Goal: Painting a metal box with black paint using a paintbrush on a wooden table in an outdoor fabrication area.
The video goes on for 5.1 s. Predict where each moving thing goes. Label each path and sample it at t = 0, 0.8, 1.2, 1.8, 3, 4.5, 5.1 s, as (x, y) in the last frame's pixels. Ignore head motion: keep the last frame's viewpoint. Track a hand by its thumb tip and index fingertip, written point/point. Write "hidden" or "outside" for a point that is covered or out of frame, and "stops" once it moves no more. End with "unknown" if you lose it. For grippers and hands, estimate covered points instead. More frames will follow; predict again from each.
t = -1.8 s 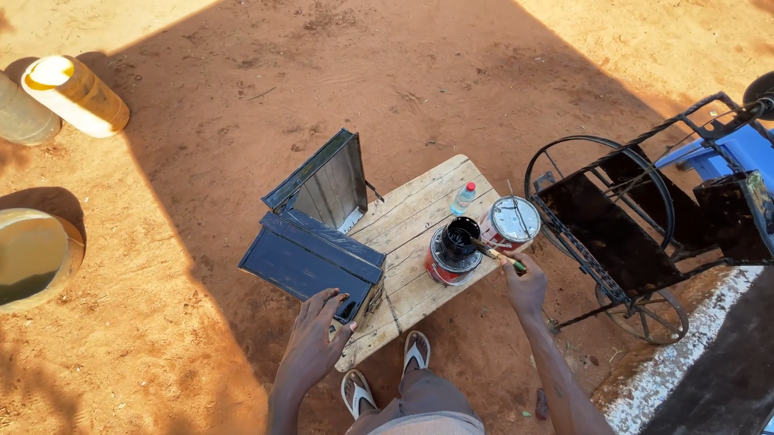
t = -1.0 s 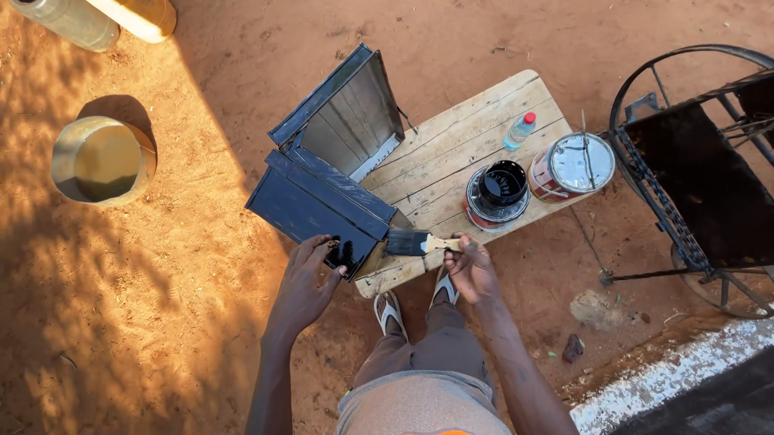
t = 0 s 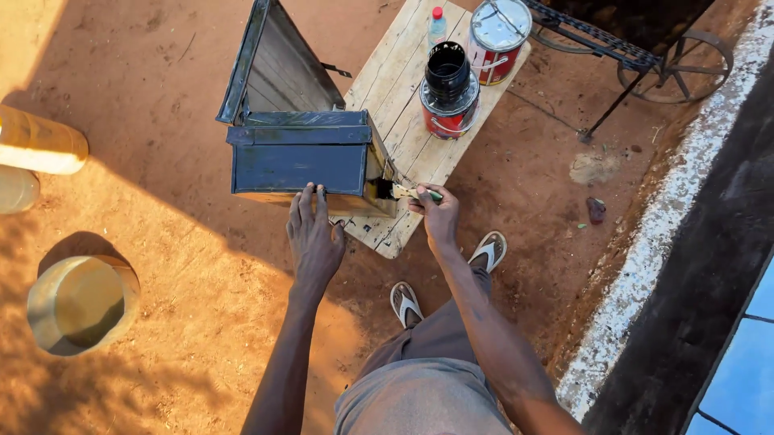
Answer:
wooden-handled paintbrush: (403, 191) (418, 177) (400, 183) (415, 173) (410, 161) (411, 132) (417, 115)
left hand: (340, 227)/(322, 191) (340, 234)/(320, 193) (339, 235)/(319, 192) (337, 232)/(317, 190) (343, 226)/(317, 192) (361, 189)/(323, 191) (362, 190)/(325, 191)
right hand: (425, 188)/(425, 186) (448, 182)/(442, 181) (429, 190)/(424, 189) (440, 180)/(435, 176) (436, 153)/(433, 155) (434, 132)/(428, 124) (446, 109)/(438, 106)

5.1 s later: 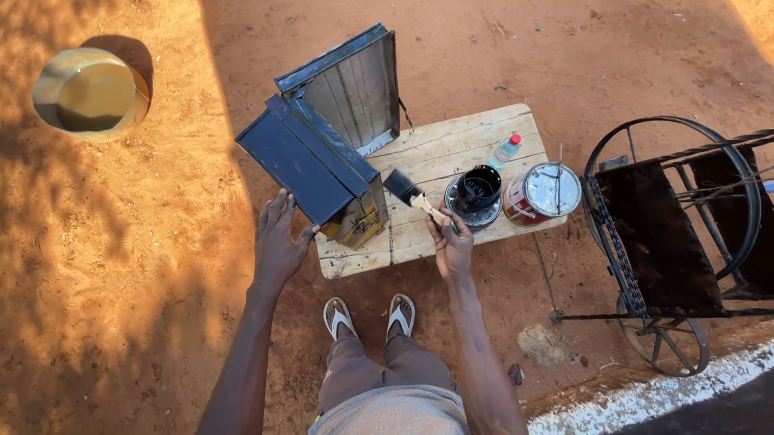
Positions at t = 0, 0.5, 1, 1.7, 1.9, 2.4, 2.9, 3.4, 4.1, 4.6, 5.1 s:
wooden-handled paintbrush: (420, 202) (416, 200) (399, 215) (408, 226) (403, 198) (407, 231) (411, 226) (393, 225) (375, 235) (371, 260) (359, 250)
left hand: (318, 223)/(295, 198) (319, 222)/(295, 197) (322, 222)/(297, 197) (318, 224)/(294, 198) (319, 224)/(294, 198) (316, 224)/(292, 198) (319, 223)/(293, 196) (319, 220)/(291, 192) (298, 211)/(295, 194) (280, 228)/(296, 192) (284, 230)/(299, 193)
right hand: (442, 217)/(440, 209) (435, 218)/(432, 210) (417, 225)/(419, 220) (426, 237)/(426, 235) (432, 212)/(430, 206) (419, 236)/(418, 230) (415, 234)/(418, 227) (409, 244)/(406, 235) (396, 259)/(393, 248) (383, 274)/(383, 267) (380, 264)/(378, 256)

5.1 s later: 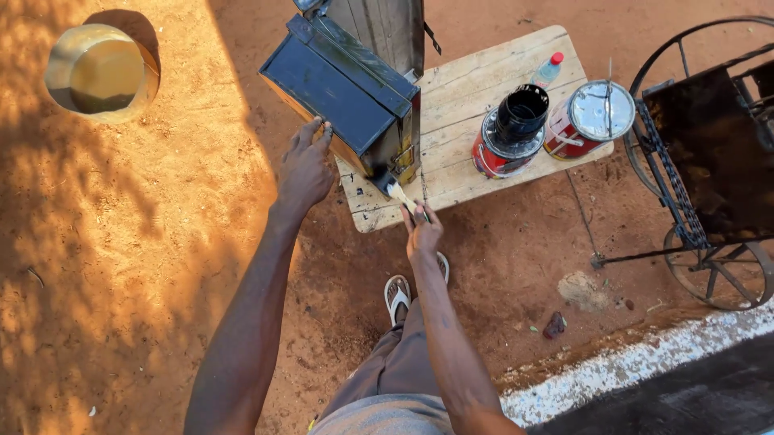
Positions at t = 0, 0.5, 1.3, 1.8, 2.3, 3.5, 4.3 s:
wooden-handled paintbrush: (397, 192) (398, 197) (397, 184) (402, 199) (383, 201) (414, 164) (422, 164)
left hand: (320, 169)/(332, 128) (325, 169)/(331, 126) (325, 171)/(334, 129) (322, 174)/(334, 130) (327, 173)/(334, 131) (331, 168)/(333, 129) (337, 175)/(345, 147)
right hand: (420, 205)/(417, 197) (419, 208)/(416, 201) (420, 199)/(419, 189) (423, 210)/(421, 201) (400, 206)/(394, 197) (438, 180)/(438, 173) (448, 177)/(444, 171)

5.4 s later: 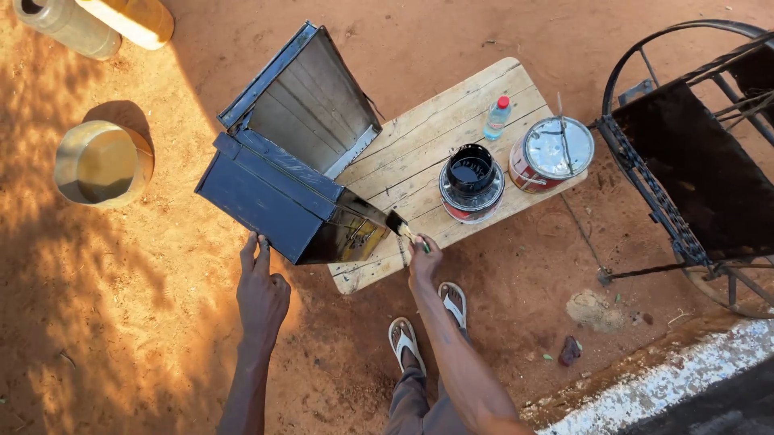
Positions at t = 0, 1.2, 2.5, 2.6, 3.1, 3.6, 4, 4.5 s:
wooden-handled paintbrush: (406, 232) (405, 232) (254, 244) (196, 255) (295, 311) (140, 197) (240, 240) (161, 170)
left hand: (286, 266)/(294, 251) (278, 269)/(287, 267) (184, 248)/(190, 220) (174, 238)/(176, 210) (162, 257)/(174, 232) (156, 196)/(169, 172) (167, 164)/(185, 156) (168, 137)/(176, 132)
right hand: (420, 237)/(420, 232) (425, 239)/(421, 233) (247, 241)/(252, 235) (193, 260)/(197, 254) (304, 329)/(313, 325) (140, 199)/(144, 194) (236, 239)/(247, 240) (164, 181)/(178, 179)

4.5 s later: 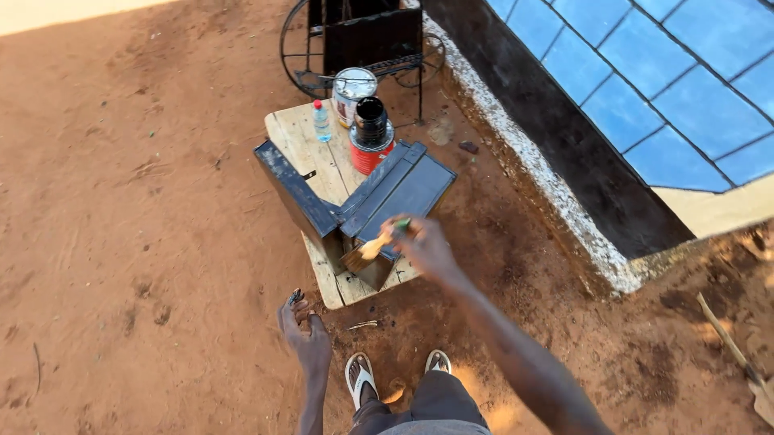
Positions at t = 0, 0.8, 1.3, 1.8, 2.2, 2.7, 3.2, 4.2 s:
wooden-handled paintbrush: (374, 247) (446, 207) (374, 234) (389, 130) (363, 166) (341, 204) (441, 202) (437, 240)
left hand: (310, 313)/(307, 302) (341, 272)/(338, 253) (317, 244)/(316, 228) (311, 233)/(303, 211) (283, 221)/(282, 203) (287, 224)/(285, 205) (324, 226)/(324, 209) unknown
right hand: (390, 226)/(384, 227) (464, 198)/(459, 198) (378, 248)/(374, 242) (380, 135)/(387, 134) (378, 149)/(377, 160) (346, 209)/(340, 198) (443, 208)/(446, 203) (461, 257)/(454, 255)

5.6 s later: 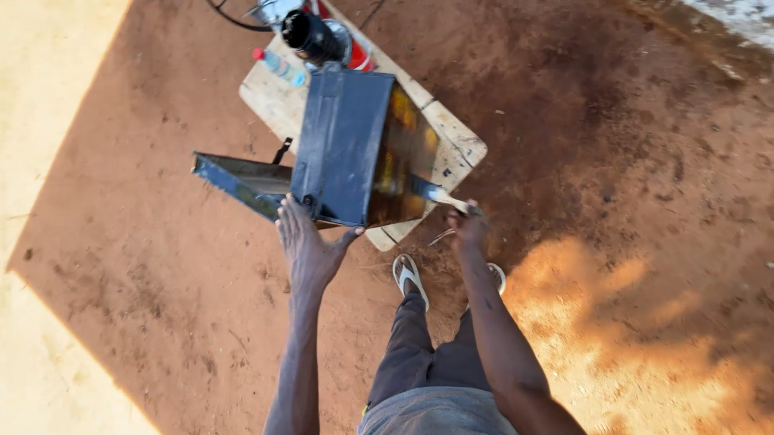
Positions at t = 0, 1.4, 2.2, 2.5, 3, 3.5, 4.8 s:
wooden-handled paintbrush: (441, 196) (423, 236) (481, 224) (502, 202) (484, 124) outside (291, 29)
left hand: (367, 229)/(293, 200) (360, 229)/(291, 200) (358, 233)/(289, 205) (339, 229)/(282, 205) (290, 193)/(256, 195) (285, 114)/(239, 123) (332, 13)/(321, 85)
right hand: (468, 202)/(465, 201) (453, 240)/(447, 244) (511, 231)/(500, 238) (535, 212)/(521, 217) (521, 115)/(513, 122) outside (279, 30)/(285, 31)

